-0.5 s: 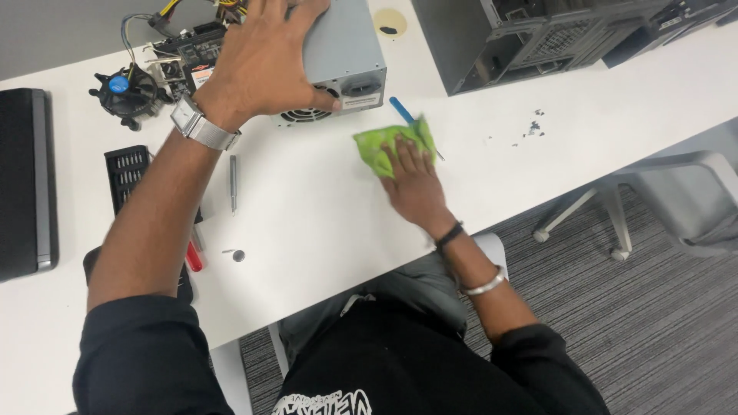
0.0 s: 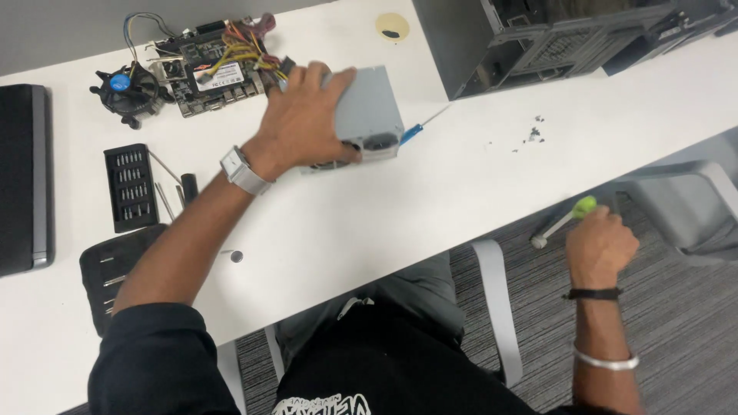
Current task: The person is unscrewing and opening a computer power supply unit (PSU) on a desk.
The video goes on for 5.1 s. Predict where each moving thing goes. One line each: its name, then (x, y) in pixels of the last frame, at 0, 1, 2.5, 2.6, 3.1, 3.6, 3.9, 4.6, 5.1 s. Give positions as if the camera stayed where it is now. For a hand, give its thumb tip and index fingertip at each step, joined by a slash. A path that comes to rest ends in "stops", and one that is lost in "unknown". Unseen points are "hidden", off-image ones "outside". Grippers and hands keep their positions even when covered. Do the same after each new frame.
gray power supply unit with cables: (346, 119) (345, 167) (334, 158) (333, 156) (332, 160) (336, 152) (359, 142) (355, 151) (349, 178)
green cleaning cloth: (585, 207) (452, 174) stops
left hand: (358, 165)/(350, 73) (344, 207)/(331, 143) (306, 95)/(312, 109) (289, 82)/(300, 97) (290, 114)/(306, 143) (303, 97)/(326, 107) (273, 150)/(264, 135) (322, 192)/(283, 138) (310, 220)/(292, 146)
right hand: (577, 226)/(590, 233) (374, 209)/(381, 129) (371, 167)/(373, 170) (371, 166)/(373, 170) (382, 166)/(374, 180) (399, 140)/(368, 153) (421, 137)/(388, 134) (415, 166)/(398, 143) (387, 215)/(387, 150)

